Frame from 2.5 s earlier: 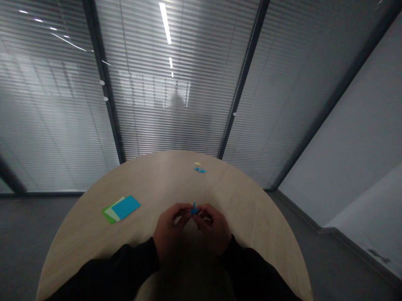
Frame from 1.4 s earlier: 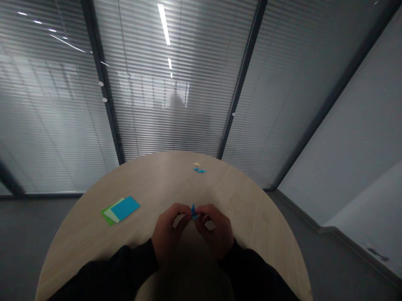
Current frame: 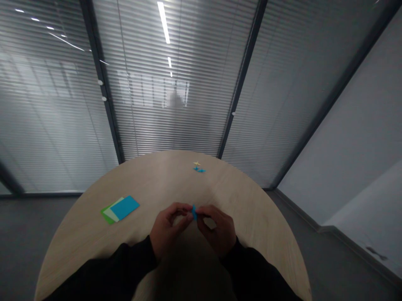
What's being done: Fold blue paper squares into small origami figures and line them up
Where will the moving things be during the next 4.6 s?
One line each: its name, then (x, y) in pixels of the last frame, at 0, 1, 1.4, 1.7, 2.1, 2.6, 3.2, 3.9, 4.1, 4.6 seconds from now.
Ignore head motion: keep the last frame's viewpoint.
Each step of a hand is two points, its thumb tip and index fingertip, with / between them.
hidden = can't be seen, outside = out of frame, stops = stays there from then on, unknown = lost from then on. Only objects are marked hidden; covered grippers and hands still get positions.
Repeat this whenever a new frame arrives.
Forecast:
right hand: (200, 217)/(195, 215) (197, 217)/(194, 211) (194, 219)/(194, 210) (195, 218)/(195, 210) (194, 219)/(191, 217) (194, 220)/(193, 212) (194, 220)/(193, 213) (196, 215)/(194, 215) (196, 215)/(195, 214) (192, 220)/(196, 218)

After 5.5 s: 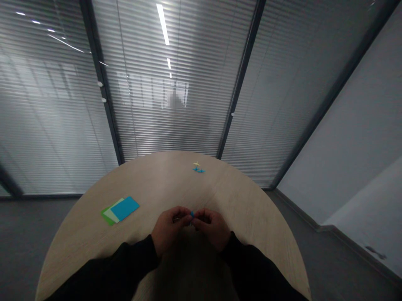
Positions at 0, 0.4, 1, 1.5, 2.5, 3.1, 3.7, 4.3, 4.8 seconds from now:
left hand: (192, 217)/(192, 216) (190, 215)/(189, 221) (193, 216)/(192, 218) (193, 216)/(191, 212) (189, 209)/(191, 214) (192, 214)/(192, 211) (194, 216)/(192, 218) stops
right hand: (191, 221)/(193, 220) (191, 218)/(193, 220) (193, 215)/(194, 220) (198, 215)/(193, 214) (192, 218)/(192, 216) (193, 214)/(193, 218) (195, 214)/(195, 217) (195, 215)/(197, 219) (196, 213)/(196, 212)

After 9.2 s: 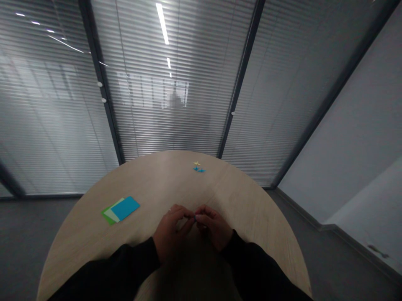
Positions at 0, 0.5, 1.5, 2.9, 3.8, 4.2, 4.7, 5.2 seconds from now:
small folded blue paper: (194, 217) (193, 216) (193, 217) (194, 223) (193, 226) stops
right hand: (196, 217)/(197, 215) (195, 216)/(199, 216) (197, 219)/(195, 219) (199, 221)/(198, 221) (199, 224)/(196, 224) (198, 224)/(196, 223) (197, 223)/(197, 219) (195, 221)/(197, 219)

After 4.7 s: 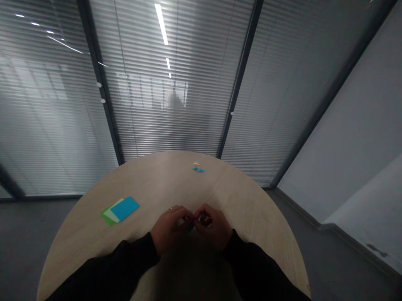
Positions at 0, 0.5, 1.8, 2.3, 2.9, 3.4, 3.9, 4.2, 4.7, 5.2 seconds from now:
small folded blue paper: (191, 226) (190, 225) (193, 225) (194, 225) (192, 221) (193, 218) (194, 214) (194, 213) (192, 219) (192, 221)
left hand: (189, 221)/(193, 221) (190, 219)/(192, 221) (192, 219)/(190, 224) (192, 217)/(191, 223) (192, 217)/(190, 222) (192, 216)/(191, 220) (196, 216)/(197, 216) (191, 209)/(195, 215) (192, 217)/(194, 222) (191, 218)/(193, 225)
right hand: (196, 222)/(196, 219) (194, 221)/(196, 219) (195, 220)/(194, 220) (195, 219)/(193, 220) (195, 221)/(192, 222) (193, 221)/(192, 219) (197, 214)/(197, 211) (197, 213)/(197, 212) (195, 221)/(194, 217) (194, 225)/(194, 218)

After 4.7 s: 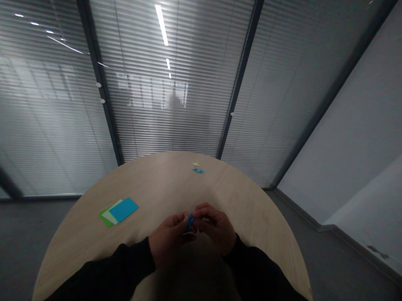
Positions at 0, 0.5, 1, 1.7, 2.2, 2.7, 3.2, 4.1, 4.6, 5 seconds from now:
right hand: (195, 222)/(194, 218) (193, 227)/(193, 220) (198, 220)/(196, 218) (200, 217)/(199, 218) (197, 215)/(199, 218) (195, 216)/(197, 218) stops

